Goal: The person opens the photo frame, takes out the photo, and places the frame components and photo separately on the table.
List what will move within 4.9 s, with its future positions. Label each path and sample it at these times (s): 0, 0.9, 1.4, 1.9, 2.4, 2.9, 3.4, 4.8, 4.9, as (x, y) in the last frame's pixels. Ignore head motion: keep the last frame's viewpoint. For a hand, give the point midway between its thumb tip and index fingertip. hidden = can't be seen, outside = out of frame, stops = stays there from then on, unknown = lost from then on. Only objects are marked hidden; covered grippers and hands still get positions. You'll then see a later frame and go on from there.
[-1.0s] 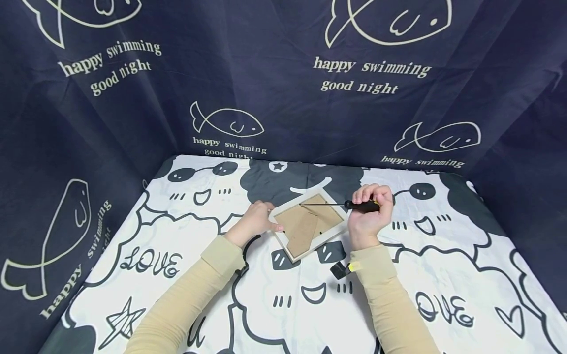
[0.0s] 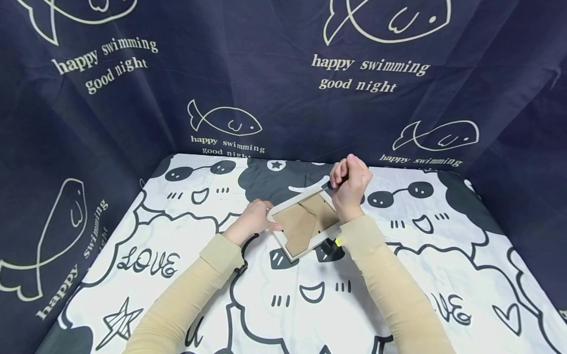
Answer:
black and yellow screwdriver: (330, 185) (313, 168) (327, 181) (333, 195) (333, 199) (330, 183) (324, 171) (310, 162) (312, 164)
right hand: (353, 165) (326, 138) (350, 159) (361, 185) (358, 193) (358, 168) (345, 147) (323, 131) (325, 135)

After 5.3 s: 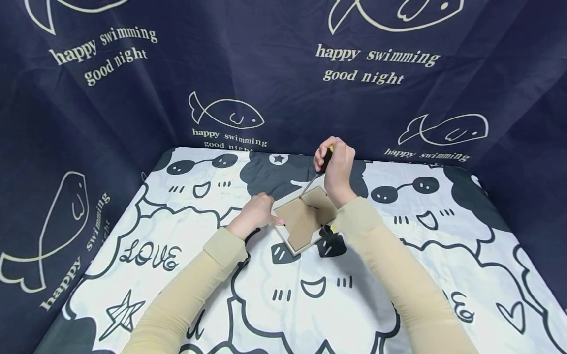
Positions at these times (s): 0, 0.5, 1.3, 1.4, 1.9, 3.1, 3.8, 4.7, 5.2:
black and yellow screwdriver: (321, 170) (334, 180) (346, 189) (351, 189) (362, 183) (347, 195) (345, 197) (346, 197) (349, 200)
left hand: (282, 217) (282, 217) (283, 215) (283, 215) (281, 216) (283, 236) (284, 237) (284, 229) (283, 223)
right hand: (335, 147) (358, 169) (370, 178) (372, 175) (369, 167) (345, 197) (344, 199) (344, 203) (348, 207)

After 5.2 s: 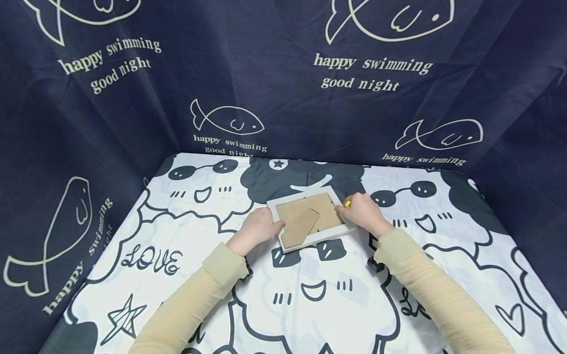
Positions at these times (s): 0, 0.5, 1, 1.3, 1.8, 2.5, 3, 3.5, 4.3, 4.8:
left hand: (283, 226) (281, 221) (281, 216) (280, 213) (280, 209) (280, 207) (281, 216) (278, 230) stops
right hand: (347, 211) (349, 215) (349, 221) (348, 223) (346, 226) (347, 226) (349, 206) stops

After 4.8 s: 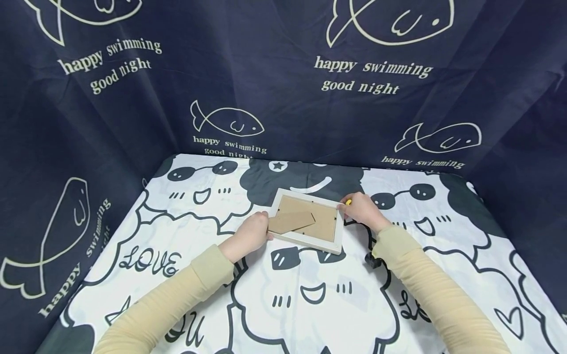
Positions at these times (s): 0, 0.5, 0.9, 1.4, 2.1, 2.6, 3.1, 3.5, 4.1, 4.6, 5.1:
black and yellow screwdriver: (348, 202) (353, 204) (357, 207) (360, 211) (360, 217) (359, 221) (359, 222) (359, 223) (371, 200) (385, 201) (363, 195)
left hand: (276, 232) (277, 224) (277, 220) (278, 219) (278, 213) (277, 212) (278, 213) (281, 216) stops
right hand: (345, 208) (350, 210) (352, 214) (356, 218) (356, 225) (354, 230) (354, 232) (355, 232) (360, 204) (377, 175) (390, 181)

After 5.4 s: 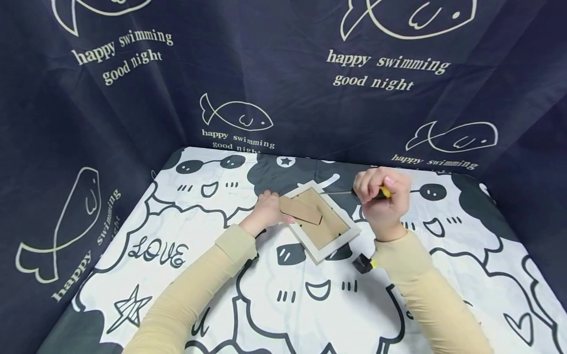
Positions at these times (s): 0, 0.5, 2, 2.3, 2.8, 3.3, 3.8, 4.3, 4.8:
black and yellow screwdriver: (357, 192) (332, 195) (322, 189) (325, 191) (324, 190) (314, 174) (311, 172) (308, 179) (311, 177)
right hand: (387, 188) (357, 193) (339, 181) (342, 184) (344, 183) (328, 156) (322, 153) (317, 165) (322, 159)

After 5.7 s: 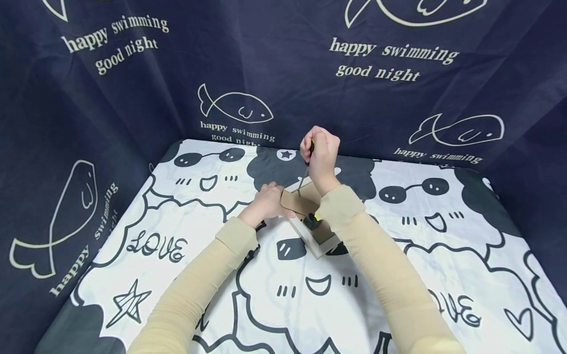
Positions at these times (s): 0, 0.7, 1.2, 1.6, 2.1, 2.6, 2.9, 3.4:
black and yellow screwdriver: (308, 163) (298, 143) (307, 140) (301, 147) (324, 160) (336, 181) (336, 189) (355, 190)
right hand: (317, 139) (301, 111) (313, 107) (307, 115) (342, 134) (361, 172) (361, 184) (380, 190)

